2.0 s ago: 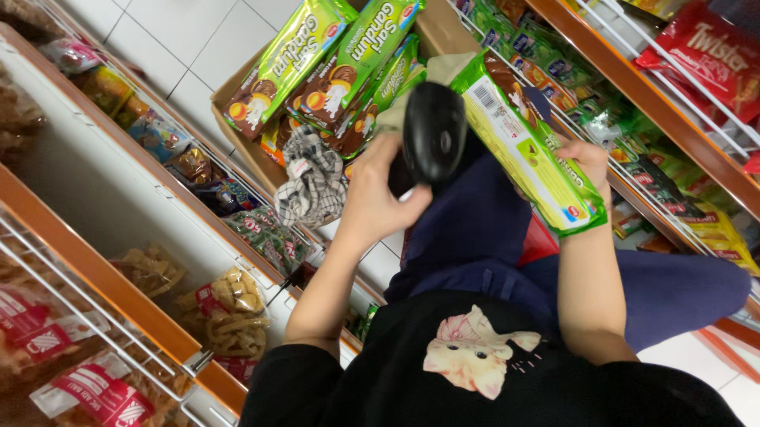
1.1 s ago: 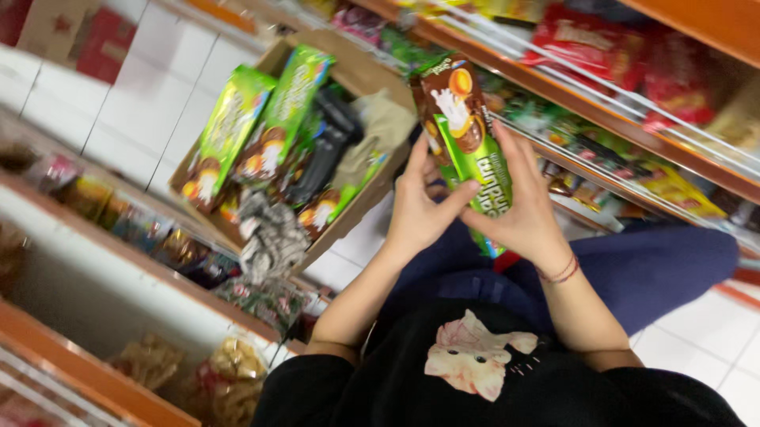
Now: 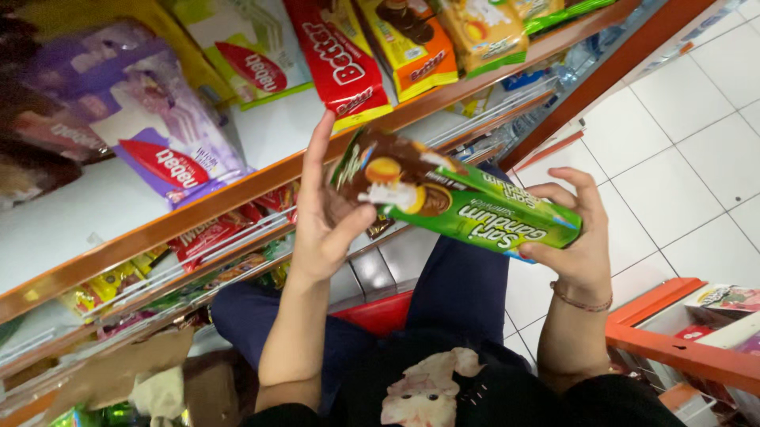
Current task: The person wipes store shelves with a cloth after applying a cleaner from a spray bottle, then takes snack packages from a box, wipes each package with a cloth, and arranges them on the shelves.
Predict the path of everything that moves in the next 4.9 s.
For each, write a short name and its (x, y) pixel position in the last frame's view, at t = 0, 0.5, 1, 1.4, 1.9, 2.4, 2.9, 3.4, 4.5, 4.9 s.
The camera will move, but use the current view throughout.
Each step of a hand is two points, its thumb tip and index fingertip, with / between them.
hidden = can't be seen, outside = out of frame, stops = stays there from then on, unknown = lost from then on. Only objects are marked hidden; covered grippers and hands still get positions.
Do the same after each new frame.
green Sari Gandum biscuit pack: (457, 199) (567, 214) (559, 111) (678, 27) outside outside outside outside hidden hidden
left hand: (375, 209)/(324, 115) (482, 322)/(473, 267) (515, 250)/(485, 187) (602, 185)/(595, 114) (647, 101)/(647, 71) (679, 73)/(686, 48) (679, 84)/(692, 33) (609, 159)/(611, 111) outside outside
right hand: (521, 247)/(552, 176) (614, 182)/(631, 159) (514, 255)/(561, 181) (649, 170)/(677, 121) (698, 93)/(703, 90) (705, 44)/(710, 44) (688, 35)/(699, 32) (639, 89)/(660, 81) (124, 413)/(114, 412) outside

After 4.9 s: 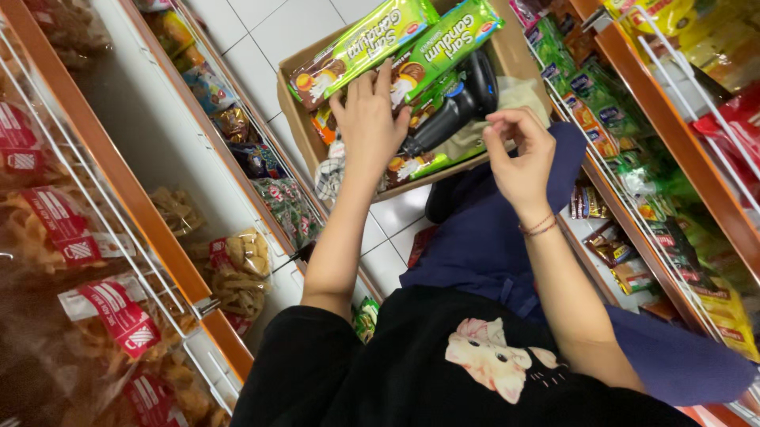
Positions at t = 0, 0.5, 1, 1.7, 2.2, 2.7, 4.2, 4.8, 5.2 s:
green Sari Gandum biscuit pack: (439, 53) (495, 82) (648, 151) (606, 157) (617, 209) (664, 232) outside (731, 226) (708, 207)
beige cloth: (511, 107) (511, 107) (546, 122) (610, 165) (754, 133) outside (648, 263) (737, 200) (705, 200)
left hand: (404, 111)/(384, 63) (439, 172)/(419, 141) (513, 140)/(534, 110) (571, 191)/(593, 164) (682, 177)/(749, 130) (748, 207)/outside (650, 305)/(687, 267) (677, 246)/outside (648, 237)/(745, 215)
right hand: (489, 128)/(490, 120) (490, 132)/(489, 104) (631, 173)/(631, 135) (634, 164)/(594, 140) (650, 194)/(627, 167) (682, 226)/(675, 192) outside (708, 241)/(709, 201) (692, 230)/(686, 189)

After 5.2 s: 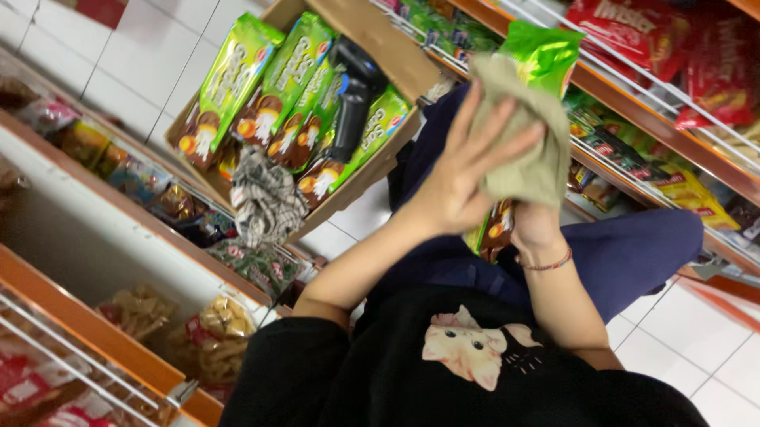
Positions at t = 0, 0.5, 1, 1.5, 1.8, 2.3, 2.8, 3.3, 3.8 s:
green Sari Gandum biscuit pack: (522, 136) (414, 170) (356, 149) (363, 125) (425, 193) (470, 180) (686, 111) (614, 118) (523, 156)
beige cloth: (520, 130) (305, 96) (320, 117) stops
checkered cloth: (266, 199) (266, 199) (267, 162) (352, 174) (367, 124) (478, 78) (472, 203) (478, 175) (537, 102)
left hand: (486, 182)/(532, 135) (342, 131)/(308, 81) (278, 193)/(237, 164) (366, 207)/(325, 164) (392, 180)/(342, 145) (466, 141)/(457, 88) (461, 214)/(457, 178) (529, 231)/(500, 198) (535, 158)/(559, 133)
right hand: (526, 160)/(519, 123) (427, 172)/(411, 151) (365, 146)/(346, 131) (388, 164)/(368, 149) (425, 161)/(411, 133) (483, 169)/(468, 142) (695, 143)/(670, 97) (621, 149)/(680, 82) (546, 159)/(533, 134)

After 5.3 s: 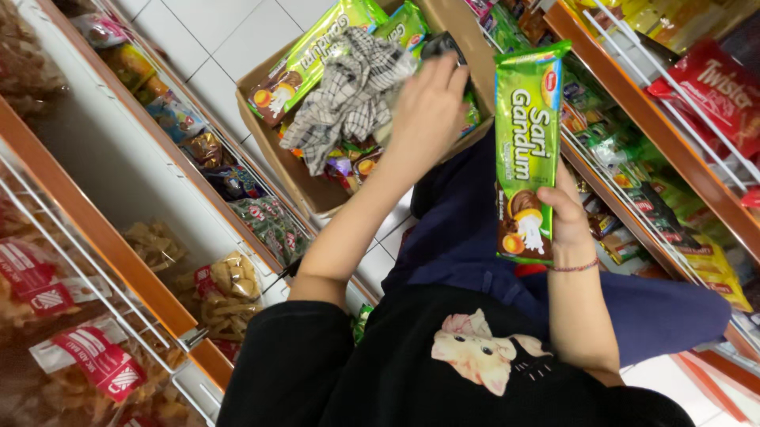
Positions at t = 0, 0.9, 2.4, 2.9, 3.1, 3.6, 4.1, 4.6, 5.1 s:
black barcode scanner: (442, 50) (439, 43) (566, 166) (478, 78) (475, 105) (475, 105) (475, 105) hidden hidden
green Sari Gandum biscuit pack: (528, 152) (551, 161) (617, 172) (561, 176) (570, 174) (704, 238) outside outside outside
left hand: (454, 102)/(456, 71) (449, 82)/(446, 63) (503, 214)/(522, 172) (471, 123)/(464, 73) (547, 175)/(538, 115) (698, 270)/(733, 173) outside outside outside
right hand: (541, 192)/(524, 142) (599, 180)/(543, 145) (663, 185)/(584, 150) (572, 197)/(559, 152) (555, 205)/(605, 144) (649, 349)/(686, 289) outside outside outside

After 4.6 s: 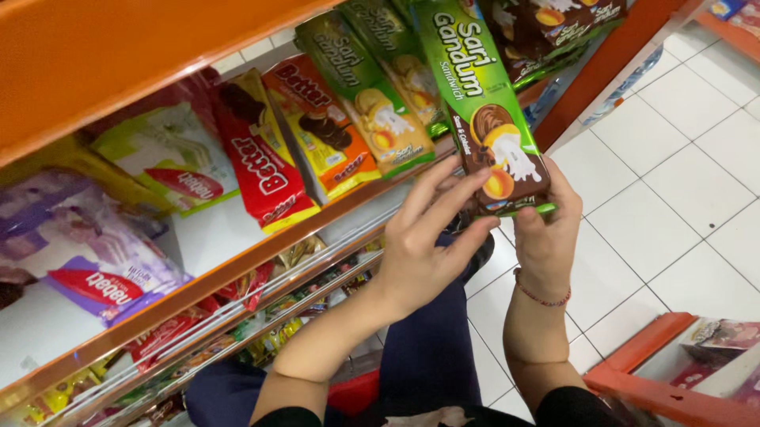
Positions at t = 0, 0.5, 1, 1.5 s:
green Sari Gandum biscuit pack: (481, 101) (495, 19) (483, 3) (480, 3)
left hand: (493, 223)/(483, 173) (522, 105)/(508, 84) (526, 108)/(520, 62) (512, 132)/(519, 74)
right hand: (526, 210)/(514, 159) (536, 101)/(567, 77) (529, 74)/(558, 52) (513, 72)/(554, 52)

